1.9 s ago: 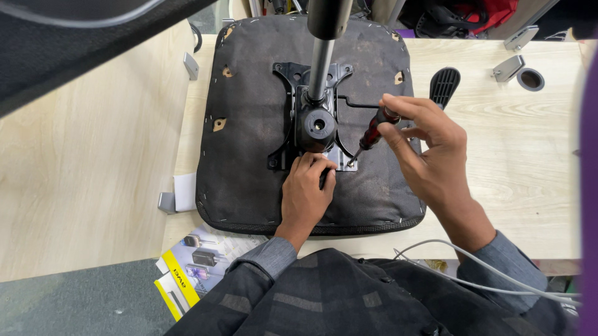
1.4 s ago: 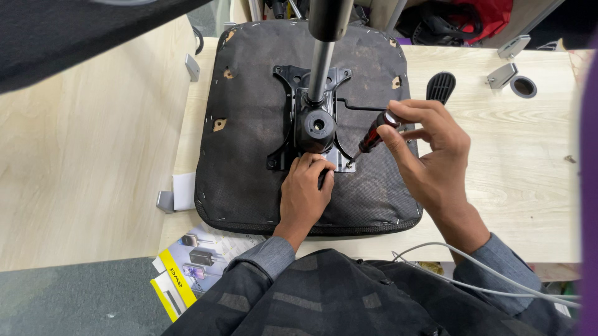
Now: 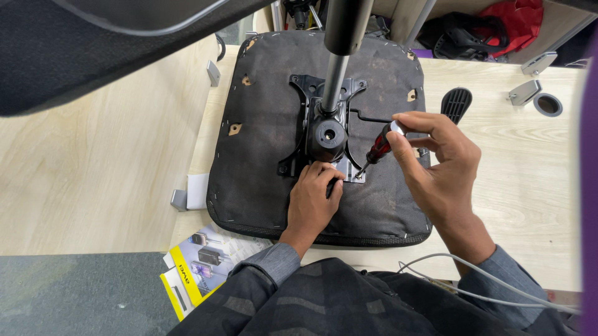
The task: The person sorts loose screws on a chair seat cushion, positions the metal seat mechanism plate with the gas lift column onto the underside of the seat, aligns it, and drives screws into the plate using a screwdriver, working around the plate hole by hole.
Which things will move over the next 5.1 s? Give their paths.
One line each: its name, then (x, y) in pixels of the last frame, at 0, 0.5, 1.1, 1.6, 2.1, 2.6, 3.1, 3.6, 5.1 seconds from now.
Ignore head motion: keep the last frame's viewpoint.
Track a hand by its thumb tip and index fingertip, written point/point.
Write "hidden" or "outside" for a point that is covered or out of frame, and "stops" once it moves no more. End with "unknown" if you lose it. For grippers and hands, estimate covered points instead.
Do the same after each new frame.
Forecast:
right hand: (390, 133)/(396, 119) (389, 132)/(384, 113) (385, 137)/(386, 118) (379, 145)/(380, 126) (373, 148)/(383, 131) (380, 140)/(394, 127) (376, 143)/(375, 118) (381, 139)/(379, 119) (392, 134)/(406, 127)

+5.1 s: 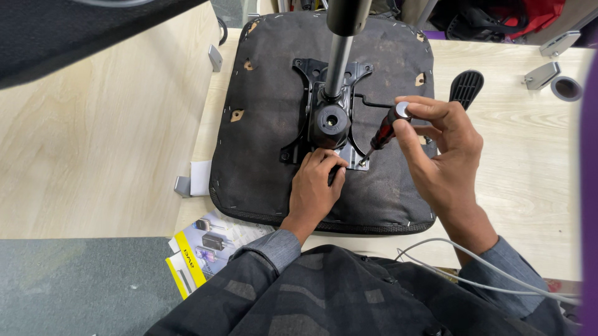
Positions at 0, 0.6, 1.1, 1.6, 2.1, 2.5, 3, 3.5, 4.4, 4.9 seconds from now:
left hand: (343, 171)/(342, 166) (344, 171)/(343, 167) (344, 171)/(343, 167) (353, 177)/(360, 164) (354, 178)/(360, 168) (353, 180)/(360, 168) (352, 179)/(359, 168) (353, 180)/(360, 167) (370, 161)/(361, 159) (369, 162)/(363, 156)
right hand: (397, 119)/(411, 112) (391, 123)/(405, 111) (392, 125)/(395, 100) (381, 128)/(375, 104) (379, 124)/(401, 103) (385, 122)/(415, 113) (385, 127)/(391, 111) (387, 119)/(397, 112) (363, 129)/(375, 110) (383, 124)/(389, 98)

